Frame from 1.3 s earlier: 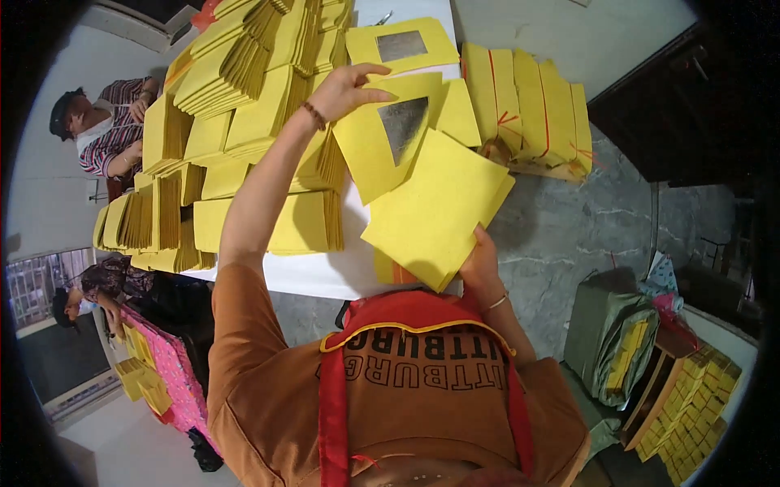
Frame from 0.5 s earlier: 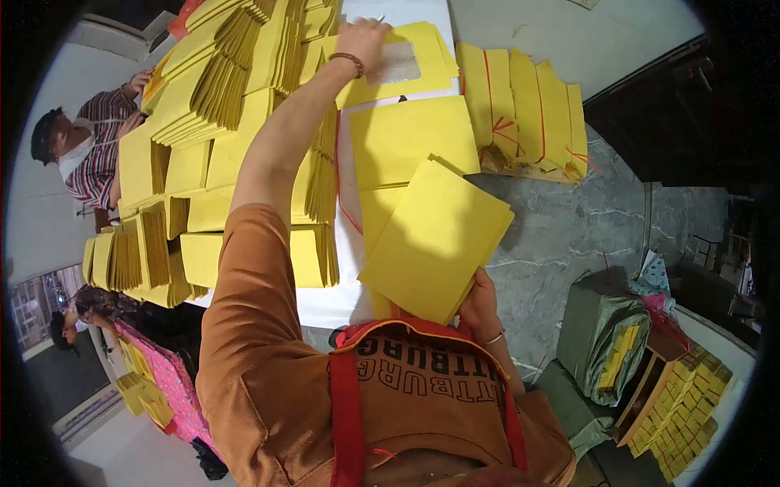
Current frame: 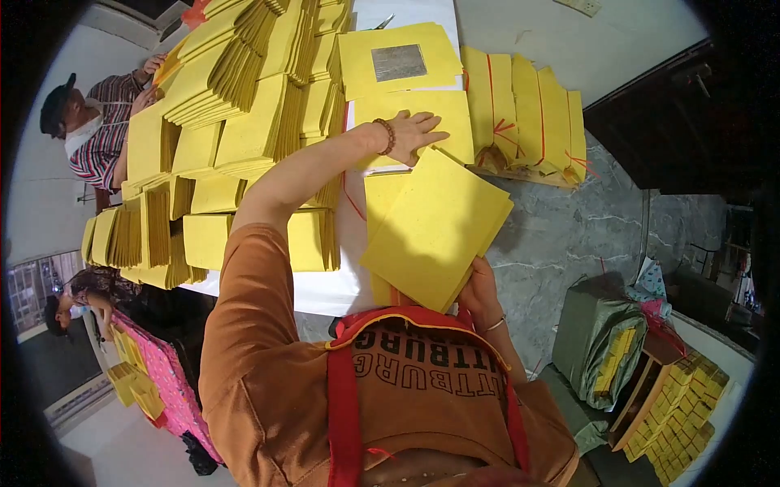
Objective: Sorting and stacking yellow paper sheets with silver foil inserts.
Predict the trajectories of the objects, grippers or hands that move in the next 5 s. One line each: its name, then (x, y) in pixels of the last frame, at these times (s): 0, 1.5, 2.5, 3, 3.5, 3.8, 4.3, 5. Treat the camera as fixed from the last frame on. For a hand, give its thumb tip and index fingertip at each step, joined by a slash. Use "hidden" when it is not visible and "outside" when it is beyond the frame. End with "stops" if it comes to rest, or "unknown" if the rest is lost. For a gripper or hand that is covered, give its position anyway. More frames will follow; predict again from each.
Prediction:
bunch of yellow foil paper sheets: (436, 229) (467, 294) (447, 252) (439, 244) (429, 242) (434, 242) (422, 228) (421, 235)
left hand: (411, 157)/(445, 135) (455, 264)/(462, 244) (425, 201)/(424, 198) (446, 236)/(445, 228) (388, 194)/(418, 173) (398, 197)/(408, 134) (461, 251)/(468, 231) (455, 254)/(453, 246)
right hand: (467, 251)/(456, 238) (455, 257)/(449, 237) (454, 252)/(449, 233) (457, 249)/(449, 231) (461, 245)/(441, 232) (458, 247)/(441, 234) (456, 251)/(448, 236) (454, 254)/(445, 241)

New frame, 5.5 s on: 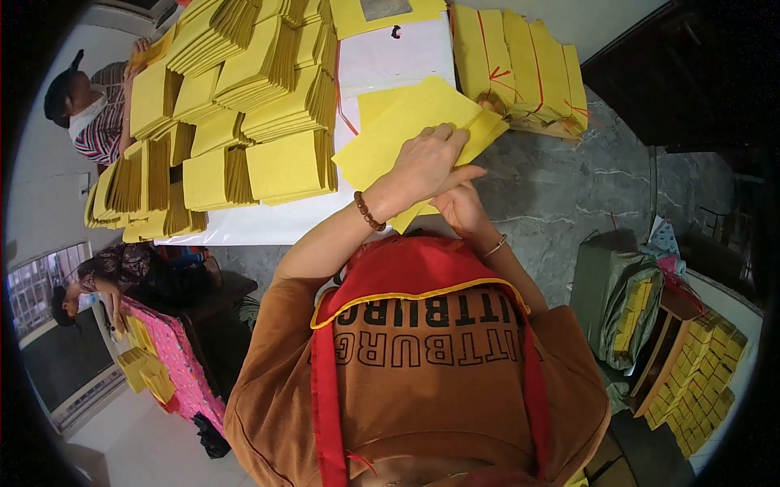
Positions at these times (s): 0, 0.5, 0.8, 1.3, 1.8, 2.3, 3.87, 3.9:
bunch of yellow foil paper sheets: (417, 140) (425, 72) (414, 100) (421, 95) (432, 73) (420, 145) (411, 131) (412, 130)
left hand: (466, 163)/(457, 140) (380, 48)/outside (368, 99)/(361, 68) (388, 112)/(364, 68) (379, 95)/(377, 80) (383, 143)/(374, 124) (363, 140)/(362, 118) (361, 139)/(361, 118)
right hand: (439, 180)/(432, 156) (483, 88)/(506, 53) (452, 113)/(460, 86) (446, 110)/(452, 95) (453, 98)/(456, 90) (451, 136)/(446, 122) (464, 141)/(479, 93) (465, 141)/(482, 92)

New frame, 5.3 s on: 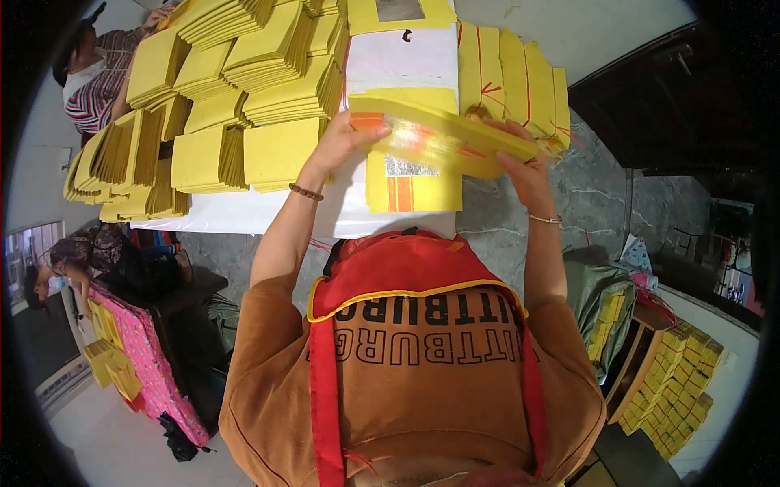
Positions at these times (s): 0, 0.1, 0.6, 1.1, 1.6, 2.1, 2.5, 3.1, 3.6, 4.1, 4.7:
bunch of yellow foil paper sheets: (439, 138) (435, 138) (437, 149) (424, 146) (423, 172) (426, 168) (422, 156) (421, 151) stops
left hand: (387, 129)/(391, 117) (388, 133)/(390, 120) (399, 131)/(404, 110) (376, 167)/(400, 149) (392, 215)/(404, 193) (388, 178)/(392, 175) (381, 158)/(381, 164) (387, 150)/(373, 148) (435, 171)/(440, 139) (420, 166)/(426, 132) (423, 188)/(429, 148)
right hand: (501, 157)/(499, 124) (498, 157)/(498, 125) (487, 153)/(471, 119) (455, 156)/(446, 143) (461, 205)/(469, 174) (451, 198)/(449, 186) (456, 171)/(461, 149) (454, 161)/(470, 138) (454, 161)/(468, 139) (406, 212)/(412, 177) (450, 187)/(455, 164)

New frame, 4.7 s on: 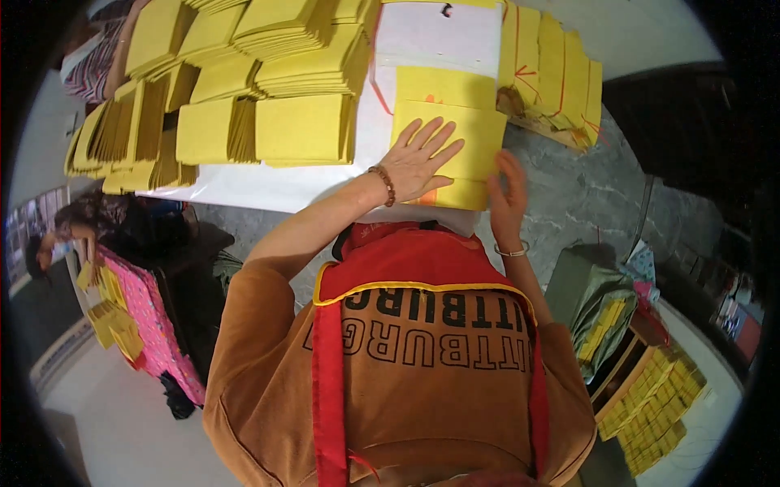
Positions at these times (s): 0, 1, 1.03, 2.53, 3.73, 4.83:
bunch of yellow foil paper sheets: (448, 140) (298, 126) stops
stack of yellow foil sheets with orange stripes: (446, 88) (446, 88) (446, 88) (441, 137) stops
left hand: (448, 181)/(460, 140) (291, 145)/(307, 120) (291, 144)/(308, 120) (395, 151)/(392, 126) (417, 176)/(417, 172) (414, 168)/(415, 168)
right hand: (477, 183)/(486, 160) (454, 166)/(451, 148) (454, 167)/(450, 149) (497, 162)/(498, 142) (501, 158)/(474, 161) (473, 180)/(472, 159)

